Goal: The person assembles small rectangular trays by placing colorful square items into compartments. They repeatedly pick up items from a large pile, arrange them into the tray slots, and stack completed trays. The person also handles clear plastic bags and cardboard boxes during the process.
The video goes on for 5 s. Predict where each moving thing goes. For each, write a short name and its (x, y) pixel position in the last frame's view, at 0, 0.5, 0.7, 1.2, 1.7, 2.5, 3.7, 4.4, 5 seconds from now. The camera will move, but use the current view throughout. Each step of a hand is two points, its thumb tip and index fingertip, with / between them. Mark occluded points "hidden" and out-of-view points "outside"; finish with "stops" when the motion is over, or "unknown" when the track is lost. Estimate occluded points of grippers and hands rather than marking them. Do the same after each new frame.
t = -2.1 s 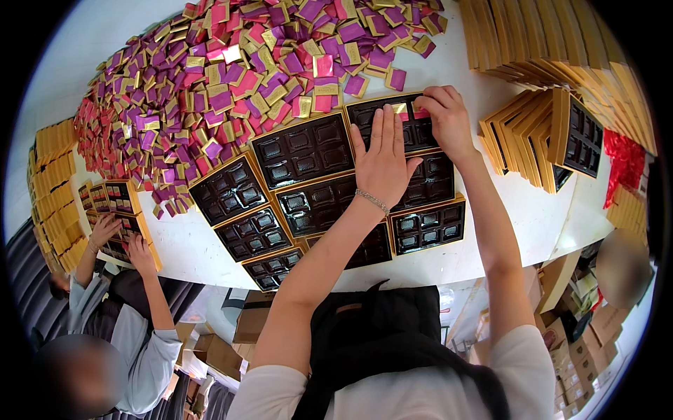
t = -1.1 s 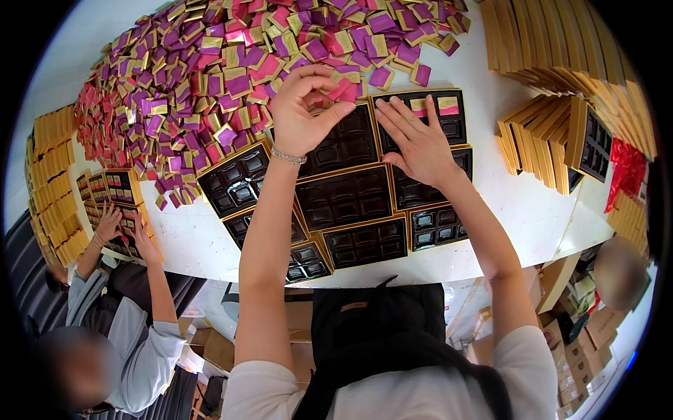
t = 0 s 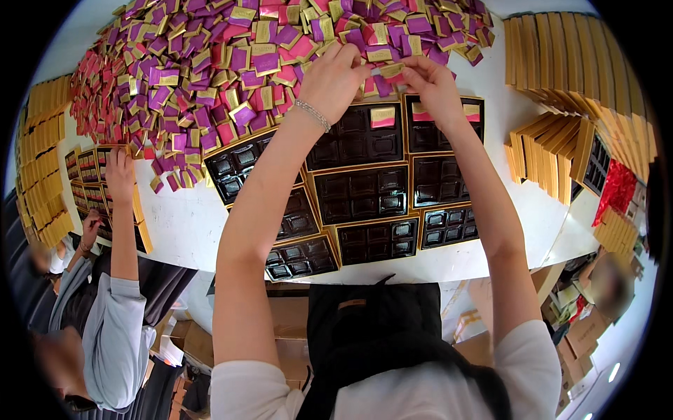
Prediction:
pink and gold square packet: (391, 72) (348, 122) (347, 123) (352, 125) stops
pink and gold square packet: (361, 69) (327, 126) stops
pink and gold square packet: hidden (365, 87) (365, 87) (363, 85) (367, 79) (273, 147) hidden (249, 157) (249, 157)
pink and gold square packet: hidden hidden hidden hidden hidden (251, 152) (228, 162) stops
pink and gold square packet: hidden hidden hidden hidden hidden hidden hidden (282, 88) (294, 173)
left hand: (355, 88)/(368, 70) (332, 141)/(328, 119) (345, 167)/(335, 122) (332, 90)/(330, 74) (328, 91)/(322, 74) (254, 162)/(248, 149) (247, 190)/(213, 169) (282, 185)/(259, 151) (275, 188)/(258, 162)
right hand: (402, 71)/(397, 65) (356, 140)/(357, 117) (351, 165)/(350, 126) (370, 91)/(367, 71) (372, 71)/(367, 64) (288, 186)/(275, 146) (234, 162)/(235, 155) (288, 91)/(284, 75) (295, 169)/(283, 164)

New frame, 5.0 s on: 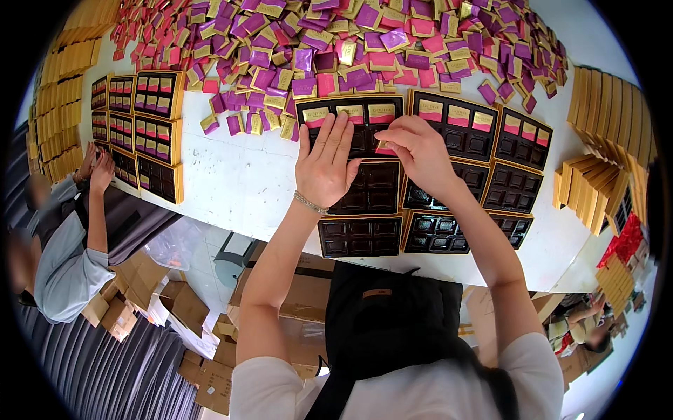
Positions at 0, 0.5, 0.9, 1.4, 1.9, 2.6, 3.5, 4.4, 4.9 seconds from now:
pink and gold square packet: (386, 146) (439, 154) (446, 168) (360, 176) (348, 177) (352, 184) stops
pink and gold square packet: hidden hidden (307, 81) (327, 185) (319, 178) (324, 185) stops
pink and gold square packet: hidden hidden hidden hidden hidden (354, 53) (425, 172) stops
left hand: (359, 157)/(348, 126) (342, 89)/(321, 79) (305, 78)/(305, 65) (322, 175)/(326, 165) (347, 214)/(331, 178) (358, 90)/(335, 76) (379, 177)/(397, 162) (373, 88)/(369, 73) (370, 63)/(360, 51)
right hand: (391, 143)/(382, 134) (442, 153)/(442, 139) (449, 165)/(450, 150) (361, 171)/(359, 168) (351, 223)/(349, 181) (356, 47)/(354, 32) (433, 170)/(429, 161) (396, 71)/(394, 60) (399, 57)/(400, 38)

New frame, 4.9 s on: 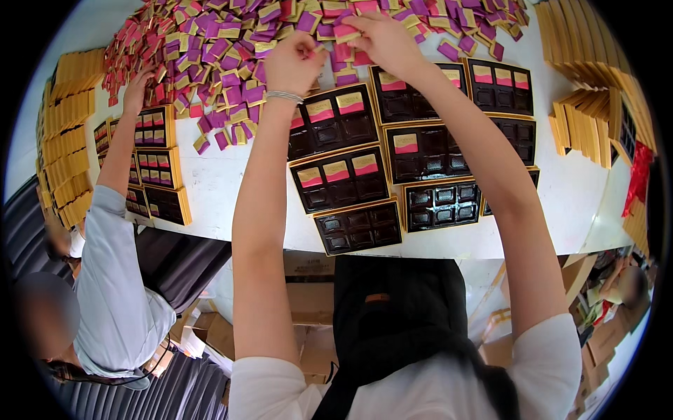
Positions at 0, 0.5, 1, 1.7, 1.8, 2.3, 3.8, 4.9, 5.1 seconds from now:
pink and gold square packet: (318, 49) (428, 133) (427, 137) (433, 141) stops
pink and gold square packet: (348, 34) (459, 120) (452, 138) (455, 138) stops
pink and gold square packet: hidden hidden hidden (317, 57) (318, 56) (375, 59) (491, 132) stops
pink and gold square packet: hidden hidden hidden hidden hidden (407, 62) (508, 132) stops
pink and gold square packet: hidden hidden hidden hidden hidden hidden hidden (515, 105) (524, 136)
pink and gold square packet: hidden hidden hidden hidden hidden hidden hidden (440, 95) (499, 165)
left hand: (328, 55)/(317, 47) (420, 133)/(414, 129) (434, 171)/(436, 137) (319, 68)/(316, 46) (317, 66)/(314, 47) (367, 55)/(362, 45) (470, 143)/(471, 115) (430, 97)/(431, 80) (488, 164)/(501, 147)
right hand: (353, 43)/(349, 26) (461, 117)/(456, 110) (443, 168)/(450, 135) (344, 60)/(337, 51) (346, 57)/(338, 49) (419, 54)/(408, 46) (507, 136)/(508, 118) (524, 104)/(522, 95) (532, 133)/(529, 128)

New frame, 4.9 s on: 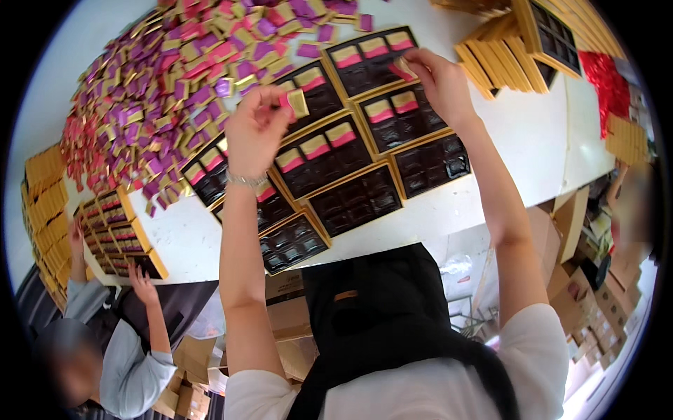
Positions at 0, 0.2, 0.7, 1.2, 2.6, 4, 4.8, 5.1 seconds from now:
pink and gold square packet: (404, 69) (436, 96) (424, 95) hidden hidden (427, 95) stops
pink and gold square packet: (294, 104) (393, 143) (402, 153) (410, 162) stops
pink and gold square packet: hidden hidden hidden hidden (239, 70) (428, 151) stops
pink and gold square packet: hidden hidden hidden hidden (269, 52) (450, 145) stops
left hand: (289, 109)/(285, 93) (383, 145)/(389, 123) (419, 188)/(410, 155) (375, 157)/(353, 119) (238, 76)/(235, 56) (434, 193)/(433, 154) (253, 64)/(251, 54) (265, 51)/(250, 32)
right hand: (408, 65)/(404, 56) (436, 91)/(432, 86) (427, 118)/(424, 92) (407, 90)/(401, 71) (287, 49)/(281, 44) (444, 174)/(449, 146) (289, 56)/(270, 46) (292, 54)/(284, 42)

